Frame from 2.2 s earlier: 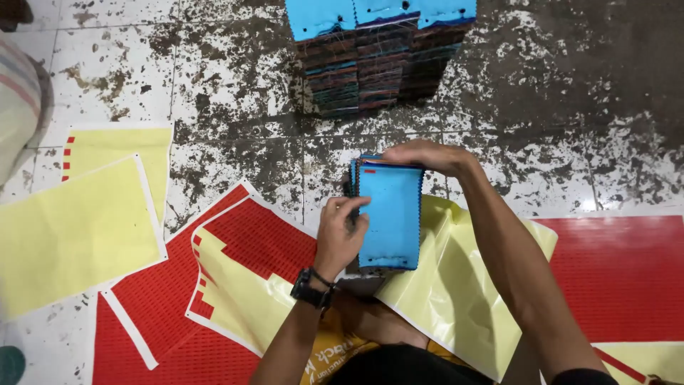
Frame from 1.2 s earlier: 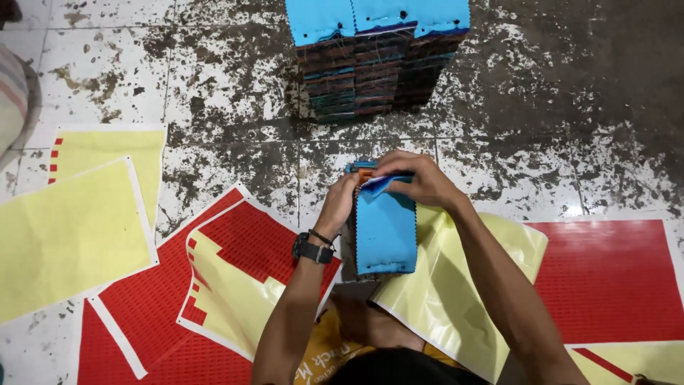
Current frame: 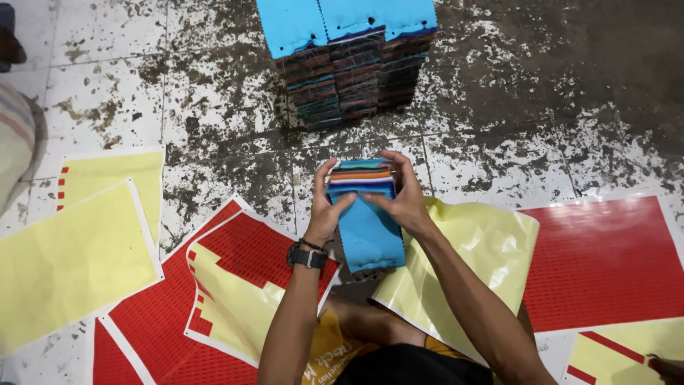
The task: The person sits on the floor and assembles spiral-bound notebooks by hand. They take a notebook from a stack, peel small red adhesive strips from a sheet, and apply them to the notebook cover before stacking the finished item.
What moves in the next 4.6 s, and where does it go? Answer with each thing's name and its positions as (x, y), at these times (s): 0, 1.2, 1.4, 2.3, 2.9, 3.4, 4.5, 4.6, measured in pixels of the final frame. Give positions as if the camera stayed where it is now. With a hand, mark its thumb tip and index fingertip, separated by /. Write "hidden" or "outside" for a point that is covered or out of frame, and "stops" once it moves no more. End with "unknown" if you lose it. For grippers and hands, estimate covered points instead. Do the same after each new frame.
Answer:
blue-covered fabric swatch book: (369, 222) (400, 172) (431, 105) (396, 179) (394, 213) (455, 33) outside outside
left hand: (352, 194)/(330, 160) (392, 220)/(376, 192) (405, 181)/(359, 146) (413, 235)/(400, 182) (407, 252)/(405, 202) (463, 100)/(414, 68) (409, 3)/(393, 36) (411, 7)/(392, 42)
right hand: (362, 198)/(385, 151) (424, 159)/(407, 130) (484, 105)/(462, 77) (417, 147)/(425, 138) (430, 171)/(418, 147) outside outside outside

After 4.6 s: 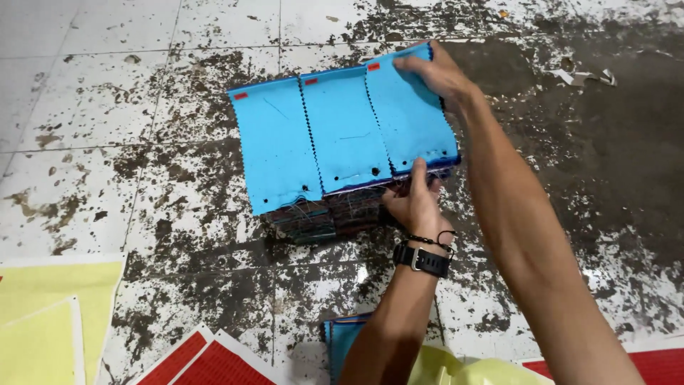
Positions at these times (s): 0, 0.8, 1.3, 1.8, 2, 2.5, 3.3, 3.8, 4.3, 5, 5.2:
blue-covered fabric swatch book: (411, 110) hidden hidden (411, 168) (411, 168) (411, 168) (411, 168) (411, 168) (411, 168) hidden hidden
blue-covered fabric swatch book: (345, 351) (345, 351) (370, 380) (369, 374) (370, 373) (373, 377) outside outside outside (359, 371) (359, 371)
yellow backing sheet with band of red stickers: (476, 372) (476, 372) (476, 372) (476, 372) (476, 372) (476, 372) (476, 372) (476, 372) (476, 372) (476, 372) outside
left hand: (419, 161)/(394, 184) (370, 264)/(359, 258) (317, 362)/(316, 328) (323, 345)/(326, 334) (337, 349)/(333, 341) (361, 378)/(334, 350) (357, 371)/(330, 332) (366, 366)/(350, 337) (329, 367)/(314, 325) (337, 365)/(303, 334) outside

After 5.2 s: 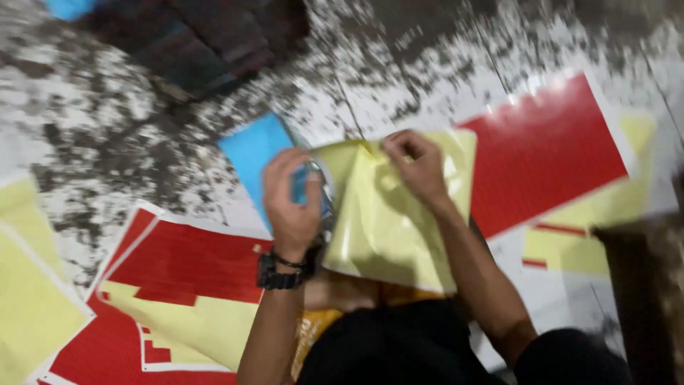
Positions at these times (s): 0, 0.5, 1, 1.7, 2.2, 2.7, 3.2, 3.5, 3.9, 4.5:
yellow backing sheet with band of red stickers: (393, 212) (401, 201) (410, 194) (408, 196) (413, 200) stops
left hand: (311, 176)/(309, 157) (451, 252)/(466, 215) (429, 223)/(423, 193) (451, 246)/(454, 238) (458, 258)/(461, 251) (461, 250)/(459, 247) (466, 255)/(459, 227) (460, 250)/(451, 225) (452, 251)/(442, 215) (453, 250)/(439, 214)
right hand: (384, 147)/(388, 148) (500, 218)/(504, 210) (475, 250)/(480, 241) (456, 257)/(465, 251) (461, 259)/(465, 258) (457, 257)/(466, 251) (458, 264)/(464, 256) (455, 255)/(466, 249) (458, 251)/(464, 251) (461, 251)/(466, 245)

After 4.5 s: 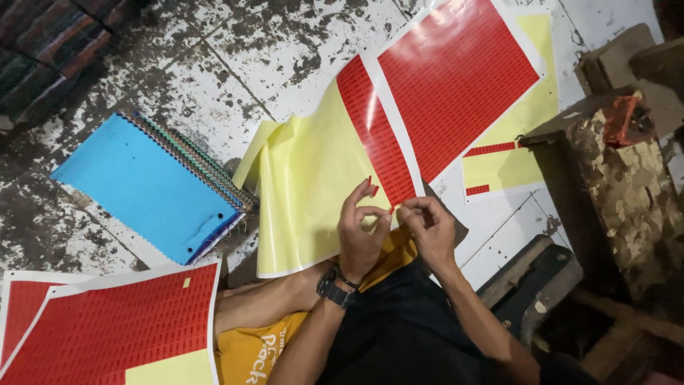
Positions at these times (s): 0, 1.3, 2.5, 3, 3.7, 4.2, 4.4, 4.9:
yellow backing sheet with band of red stickers: (331, 171) (330, 166) (330, 159) (331, 154) (330, 157) (332, 155) (330, 158) (336, 166)
small red sticker: (370, 180) (370, 180) (354, 164) (353, 160) (344, 168) stops
small red sticker: (374, 190) (372, 189) (371, 176) (374, 170) (361, 174) stops
small red sticker: hidden hidden (361, 171) (345, 168) (337, 173) (333, 171) (335, 174) (328, 170)
left hand: (388, 213)/(364, 177) (387, 213)/(365, 179) (384, 199)/(357, 171) (345, 189)/(341, 168) (332, 189)/(334, 174) (323, 190)/(330, 174) (325, 190)/(333, 175) (316, 188)/(327, 172)
right hand: (398, 208)/(403, 200) (395, 208)/(402, 198) (389, 199)/(400, 193) (353, 237)/(366, 222) (389, 196)/(396, 193) (360, 231)/(373, 208) (388, 192)/(401, 182) (364, 224)/(371, 217)

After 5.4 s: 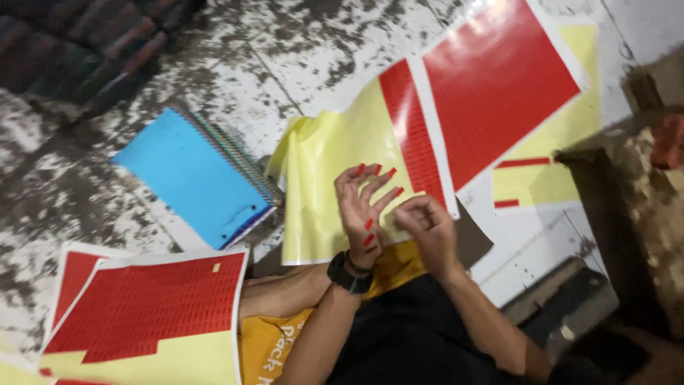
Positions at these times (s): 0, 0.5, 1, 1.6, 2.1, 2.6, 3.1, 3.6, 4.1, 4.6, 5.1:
blue-covered fabric swatch book: (192, 178) (192, 178) (192, 178) (192, 178) (192, 178) (200, 190) (195, 192) (180, 199) (190, 193) (206, 187) (194, 191)
small red sticker: (377, 169) hidden hidden hidden hidden hidden (88, 180) hidden hidden hidden hidden
small red sticker: (391, 172) hidden hidden hidden hidden hidden hidden hidden hidden hidden (105, 181)
small red sticker: (361, 168) hidden hidden hidden hidden hidden (111, 190) (114, 187) (122, 163) (131, 159) hidden
small red sticker: (369, 224) hidden hidden hidden hidden hidden (139, 246) (141, 243) (138, 242) (135, 241) (132, 241)
small red sticker: (369, 240) (220, 342) hidden hidden hidden hidden (141, 256) (143, 253) (140, 252) (137, 251) (134, 250)
small red sticker: hidden (221, 247) (172, 210) (125, 167) hidden hidden hidden hidden hidden hidden hidden
left hand: (346, 186)/(356, 170) (173, 271)/(214, 248) (128, 286)/(123, 243) (149, 196)/(128, 185) (151, 195)/(119, 169) (147, 199)/(112, 172) (110, 198)/(75, 176) (113, 197)/(86, 171) (100, 202)/(86, 173) (114, 192)/(126, 172) (100, 208)/(76, 183)
right hand: (396, 215)/(400, 206) (234, 237)/(226, 235) (185, 215)/(185, 212) (135, 163)/(135, 165) (145, 160)/(148, 150) (138, 149)/(148, 151) (167, 178)/(164, 180) (130, 178)/(125, 175) (135, 162)/(136, 165) (152, 157)/(141, 143) (154, 166)/(152, 165)

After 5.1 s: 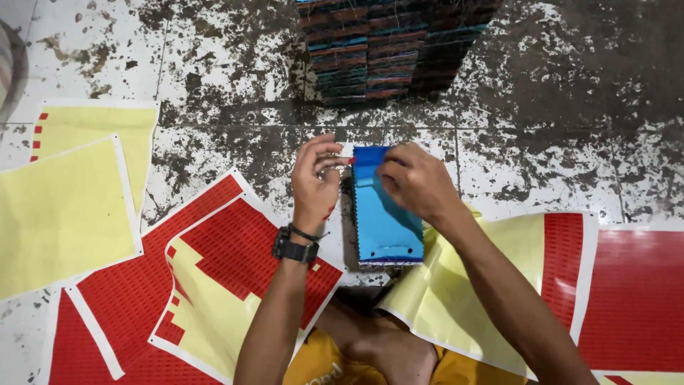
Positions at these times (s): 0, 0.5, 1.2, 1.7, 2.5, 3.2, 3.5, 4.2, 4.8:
small red sticker: hidden hidden hidden (344, 160) (364, 156) (364, 153) hidden hidden hidden
small red sticker: (330, 210) hidden hidden (324, 201) hidden hidden (341, 188) (356, 171) (369, 156)
small red sticker: (326, 217) hidden hidden (319, 210) hidden hidden (337, 196) (359, 194) hidden
left hand: (330, 173)/(339, 150) (341, 171)/(350, 147) (343, 163)/(357, 158) (331, 160)/(332, 138) (332, 167)/(352, 160) (337, 165)/(351, 149) (348, 144)/(357, 135) (378, 132)/(379, 117) (336, 147)/(340, 141)
right hand: (381, 171)/(381, 170) (374, 168)/(370, 168) (375, 160)/(380, 140) (380, 167)/(385, 170) (372, 158)/(371, 161) (377, 147)/(388, 157) (374, 186)/(372, 174) (369, 182)/(362, 177) (379, 158)/(375, 159)

